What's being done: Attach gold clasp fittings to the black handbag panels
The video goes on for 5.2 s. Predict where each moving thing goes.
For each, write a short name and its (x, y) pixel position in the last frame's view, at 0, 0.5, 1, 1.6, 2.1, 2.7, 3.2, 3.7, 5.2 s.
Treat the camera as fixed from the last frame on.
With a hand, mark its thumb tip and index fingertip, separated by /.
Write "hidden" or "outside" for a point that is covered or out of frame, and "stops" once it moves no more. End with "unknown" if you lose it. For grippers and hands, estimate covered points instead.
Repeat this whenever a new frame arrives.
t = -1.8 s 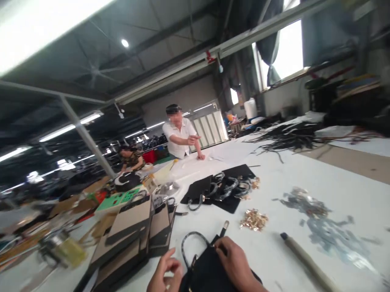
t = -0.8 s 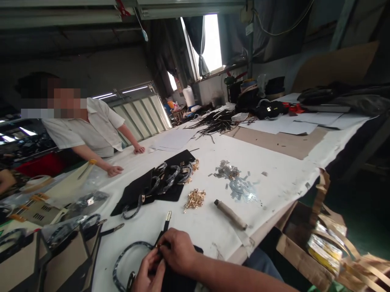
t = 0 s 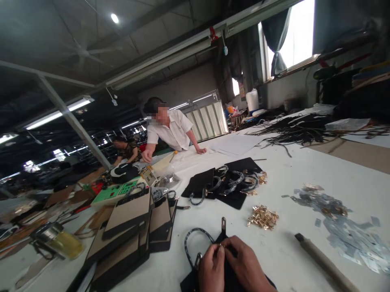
black handbag panel with handle: (228, 280) (227, 290) (229, 290) (223, 289) (232, 291) outside outside (228, 287) (226, 284)
gold clasp fitting: (221, 245) (221, 247) (222, 249) (225, 228) (232, 232) (232, 236) (230, 237) (229, 239) hidden
left hand: (222, 247)/(225, 251) (222, 251)/(226, 253) (217, 251)/(222, 251) (229, 228)/(230, 235) (219, 250)/(214, 239) (225, 247)/(221, 249) (224, 240)/(224, 243) (222, 238)/(222, 240) (225, 244)/(224, 247)
right hand: (226, 250)/(223, 251) (226, 253)/(223, 251) (226, 250)/(223, 250) (225, 252)/(218, 249) (227, 231)/(227, 231) (233, 238)/(231, 237) (234, 242)/(231, 240) (231, 241)/(228, 238) (231, 245)/(229, 242)

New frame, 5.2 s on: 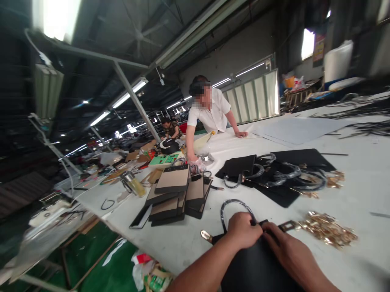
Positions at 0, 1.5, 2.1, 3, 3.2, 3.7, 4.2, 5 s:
black handbag panel with handle: (255, 264) (248, 249) stops
gold clasp fitting: hidden hidden hidden hidden (304, 224) (289, 211) (253, 233) (260, 229)
left hand: (259, 230)/(257, 232) (262, 258)/(260, 242) (254, 255)/(254, 245) (262, 244)/(263, 240) (262, 243)/(263, 241) (263, 243)/(262, 237) (255, 239)/(251, 225) unknown
right hand: (266, 233)/(262, 229) (306, 251)/(297, 242) (346, 223)/(343, 221) (287, 253)/(291, 257) (303, 228)/(308, 231) (287, 211)/(292, 213) (258, 236)/(257, 240) (263, 235)/(265, 237)

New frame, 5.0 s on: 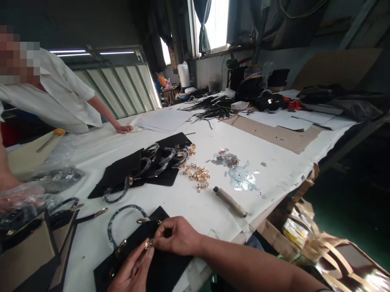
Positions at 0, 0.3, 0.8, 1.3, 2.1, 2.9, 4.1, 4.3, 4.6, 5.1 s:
black handbag panel with handle: (146, 258) (146, 258) (146, 258) (146, 258) (146, 258) (146, 258) (149, 279) (152, 279) (149, 281) (143, 276)
gold clasp fitting: (149, 243) (149, 252) (146, 265) (150, 262) (147, 266) (145, 269) (152, 260) (158, 252) (156, 252) (133, 247)
right hand: (152, 247)/(156, 246) (152, 255)/(157, 256) (147, 270)/(158, 267) (149, 259)/(154, 263) (145, 265)/(156, 273) (147, 278)/(145, 275) (151, 265)/(155, 261) (154, 260)/(156, 253) (155, 258)/(155, 249) (133, 255)/(130, 248)

